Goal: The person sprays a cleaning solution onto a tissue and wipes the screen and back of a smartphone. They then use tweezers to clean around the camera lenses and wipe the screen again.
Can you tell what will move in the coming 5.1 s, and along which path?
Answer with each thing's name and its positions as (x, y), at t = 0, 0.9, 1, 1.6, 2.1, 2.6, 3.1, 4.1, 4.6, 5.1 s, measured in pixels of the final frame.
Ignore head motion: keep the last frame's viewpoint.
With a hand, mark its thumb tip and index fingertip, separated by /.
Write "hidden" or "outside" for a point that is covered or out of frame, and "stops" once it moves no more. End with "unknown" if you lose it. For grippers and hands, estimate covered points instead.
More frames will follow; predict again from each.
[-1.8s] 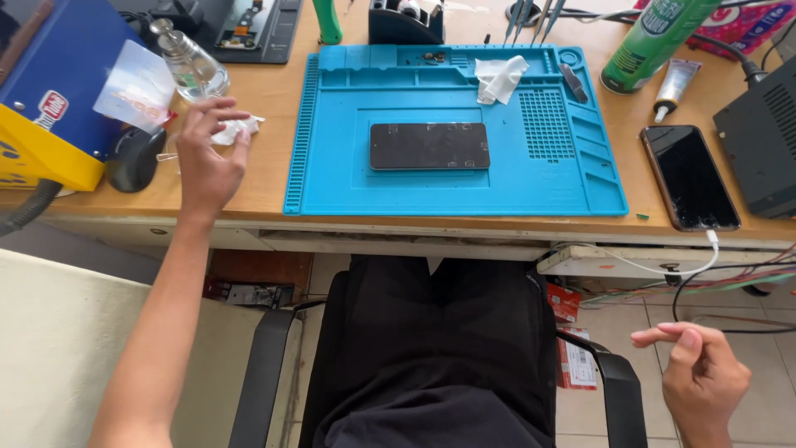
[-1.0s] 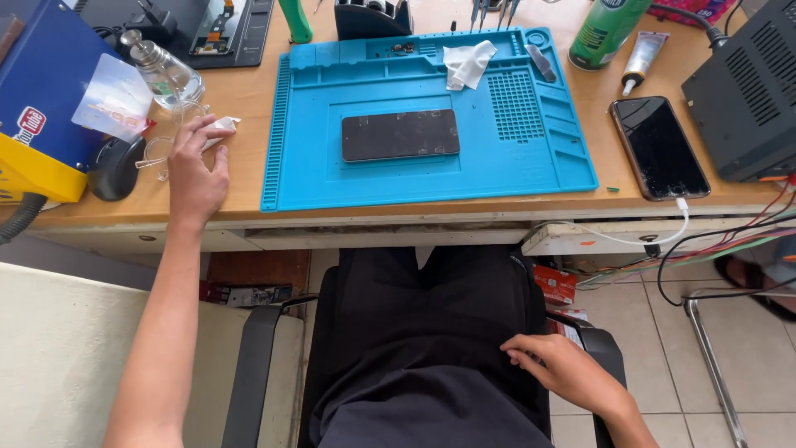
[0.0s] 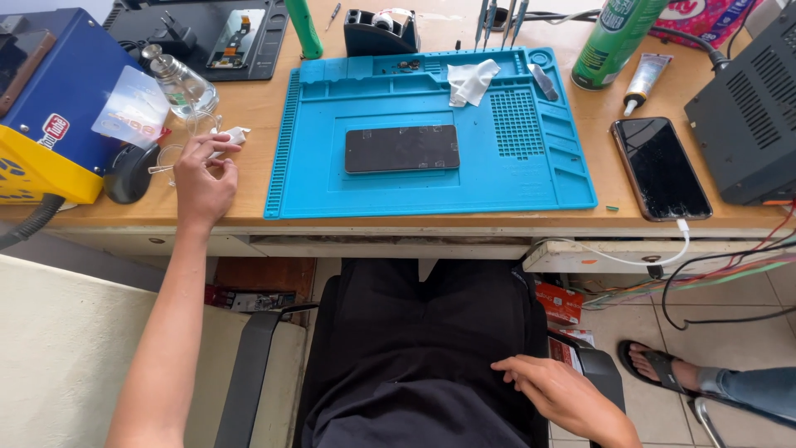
white cleaning tissue: (470, 81) (470, 81) (470, 81) (470, 81) (470, 81) (470, 81) (470, 81) (389, 66) (389, 45) (390, 31)
green spray can: (617, 37) (617, 37) (617, 37) (617, 37) (617, 37) (617, 37) (617, 37) outside (471, 32) (456, 58)
left hand: (228, 161)/(239, 146) (229, 161)/(246, 153) (229, 161)/(246, 154) (229, 162)/(245, 153) (219, 159)/(232, 141) (371, 103)/(382, 94) (413, 47)/(421, 37) (358, 26)/(382, 40) (357, 23)/(375, 21) (355, 18)/(372, 5)
right hand: (515, 378)/(492, 369) (506, 381)/(489, 368) (506, 382)/(490, 369) (505, 382)/(491, 374) (531, 360)/(492, 368) (467, 70)/(466, 93) outside outside (438, 64)/outside (428, 75)/(421, 11)

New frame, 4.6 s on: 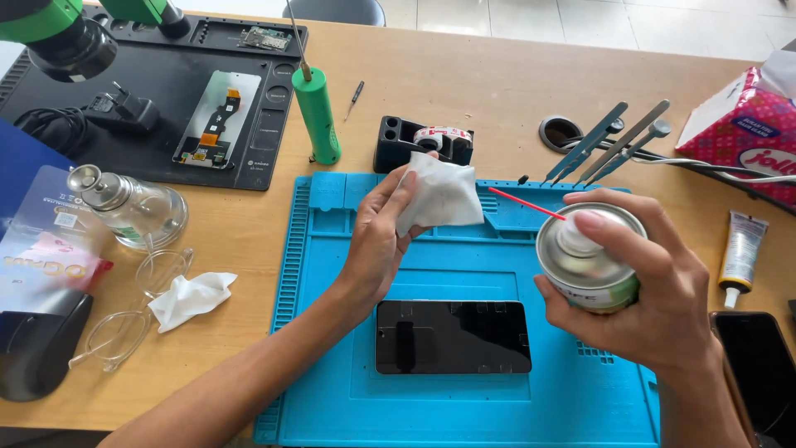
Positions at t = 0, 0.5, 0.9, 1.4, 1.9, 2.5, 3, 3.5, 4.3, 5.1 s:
white cleaning tissue: (442, 194) (450, 188) (455, 191) (454, 190) (449, 187) (458, 196) (459, 194) (450, 193) (438, 187) (440, 201)
green spray can: (592, 259) (556, 272) (553, 269) (559, 265) (559, 266) (553, 272) (543, 278) (550, 270) (537, 266) (768, 184)
left hand: (408, 179)/(425, 159) (413, 186)/(427, 147) (416, 192)/(433, 147) (413, 191)/(431, 146) (406, 189)/(426, 154) (417, 193)/(439, 149) (418, 193)/(436, 149) (416, 191)/(436, 157) (380, 183)/(429, 143) (451, 210)/(441, 161)
right hand: (535, 287)/(582, 224) (513, 288)/(532, 232) (511, 286)/(527, 231) (514, 281)/(534, 227) (510, 283)/(532, 230) (510, 288)/(531, 238) (503, 293)/(517, 245) (503, 284)/(522, 236) (503, 282)/(516, 233) outside

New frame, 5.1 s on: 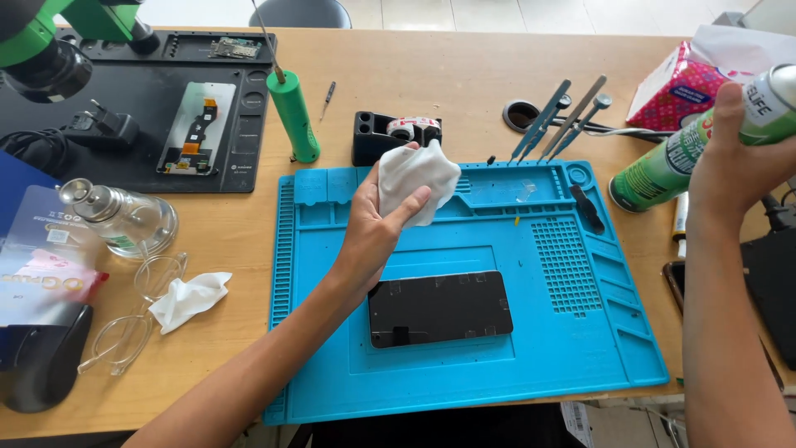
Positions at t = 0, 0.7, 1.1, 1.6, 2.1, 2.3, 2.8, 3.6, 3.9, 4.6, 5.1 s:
white cleaning tissue: (417, 182) (501, 248) (560, 256) (546, 276) (406, 315) (462, 306) (407, 306) (398, 329) (416, 312) (416, 328) (400, 331)
green spray can: (703, 139) (638, 173) stops
left hand: (426, 187)/(413, 145) (486, 271)/(512, 214) (410, 237)/(422, 209) (381, 370)/(394, 275) (379, 354)/(383, 291) (381, 358)/(384, 294) (380, 354)/(391, 279) (378, 358)/(416, 236) (383, 357)/(416, 235) (382, 362)/(419, 240) (376, 357)/(421, 243)
right hand: (728, 83)/(772, 93) (499, 258)/(493, 242) (562, 256)/(564, 233) (530, 293)/(543, 276) (434, 358)/(405, 328) (486, 354)/(454, 317) (429, 348)/(395, 316) (418, 359)/(381, 331) (440, 343)/(402, 313) (453, 362)/(405, 329) (430, 364)/(384, 328)

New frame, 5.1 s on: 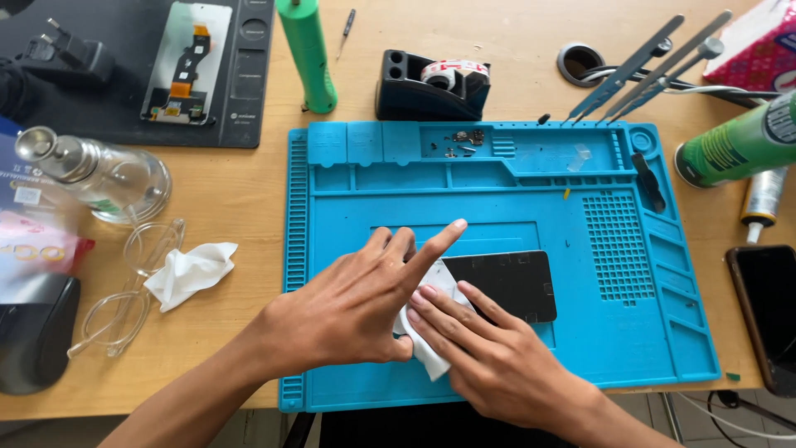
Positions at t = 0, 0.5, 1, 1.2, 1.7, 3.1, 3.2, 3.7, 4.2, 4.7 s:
white cleaning tissue: (432, 317) (498, 318) (433, 317) (445, 313) (440, 304) (451, 311) (479, 314) (511, 315) (484, 315) (427, 330)
left hand: (404, 344)/(464, 221) (415, 344)/(462, 218) (404, 338)/(464, 226) (406, 342)/(463, 227) (407, 339)/(466, 226) (388, 319)/(448, 231) (393, 326)/(449, 231) (392, 330)/(450, 234) (392, 328)/(451, 234) (393, 293)/(449, 234)
right hand: (463, 354)/(414, 314) (533, 354)/(498, 306) (458, 361)/(414, 319) (489, 359)/(440, 322) (475, 348)/(429, 310) (503, 357)/(449, 323) (530, 350)/(475, 322) (562, 360)/(512, 325) (529, 357)/(472, 327) (462, 363)/(405, 339)

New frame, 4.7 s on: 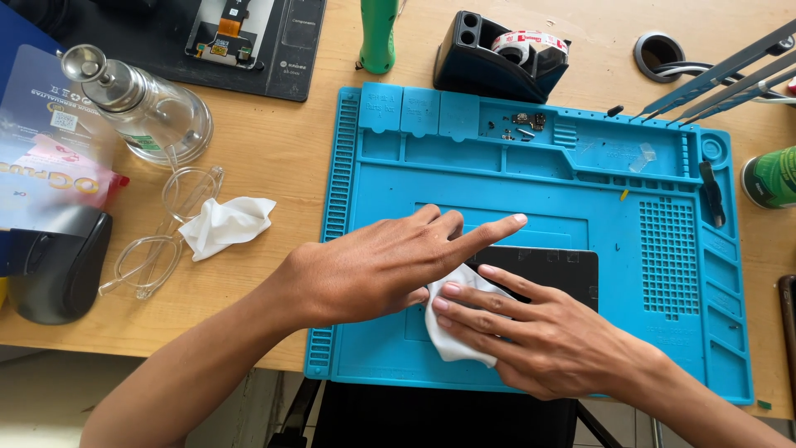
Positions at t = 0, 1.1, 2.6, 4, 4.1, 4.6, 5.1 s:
white cleaning tissue: (463, 316) (525, 312) (553, 289) (484, 281) (476, 290) (728, 362) (731, 352)
silver smartphone with black screen: (516, 284) (515, 284) (518, 284) (521, 288) (523, 286) (532, 291) (545, 324)
left hand: (434, 274)/(512, 221) (429, 312)/(524, 210) (435, 338)/(518, 204) (442, 329)/(520, 211) (442, 329)/(519, 212) (440, 319)/(483, 261) (468, 273)/(513, 285)
right hand: (493, 354)/(440, 323) (561, 363)/(512, 324) (594, 337)/(548, 293) (513, 323)/(476, 277) (501, 338)/(465, 294) outside/(682, 314) (755, 329)/(719, 324)

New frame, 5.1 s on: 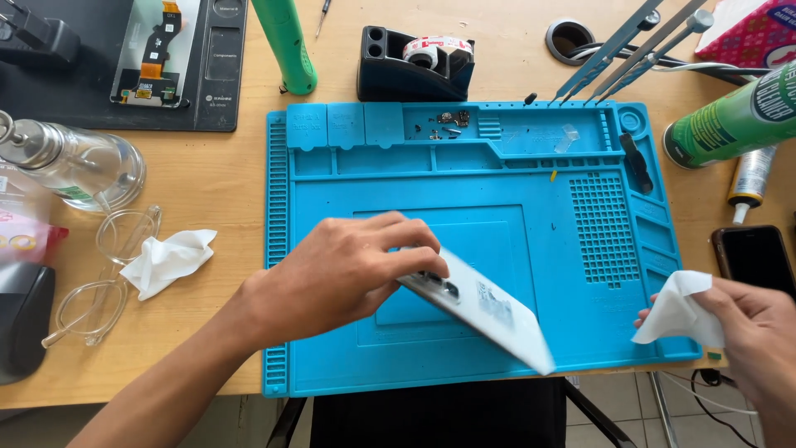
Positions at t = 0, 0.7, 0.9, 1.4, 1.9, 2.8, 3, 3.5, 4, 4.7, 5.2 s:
white cleaning tissue: (679, 309) (655, 289) (632, 265) (619, 261) (483, 313) (453, 278) (413, 274) (458, 276) (469, 274) (514, 318) (498, 314)
silver smartphone with black screen: (479, 307) (449, 298) (448, 304) (444, 304) (436, 300) (430, 302) (435, 304) (437, 299) (436, 301) (439, 302) (431, 297)
left hand: (405, 269)/(443, 274) (380, 291)/(404, 277) (369, 304)/(433, 253) (387, 312)/(439, 231) (387, 318)/(441, 223) (390, 314)/(427, 185) (383, 313)/(425, 185) (385, 316)/(432, 187) (384, 317)/(431, 189) (379, 325)/(439, 207) (371, 323)/(429, 200)
right hand: (695, 282)/(667, 283) (702, 256)/(675, 268) (684, 247)/(659, 254) (665, 239)/(623, 235) (495, 335)/(474, 299) (461, 328)/(431, 266) (422, 311)/(389, 253) (473, 331)/(438, 276) (479, 329)/(451, 274) (524, 370)/(502, 307) (511, 339)/(487, 301)

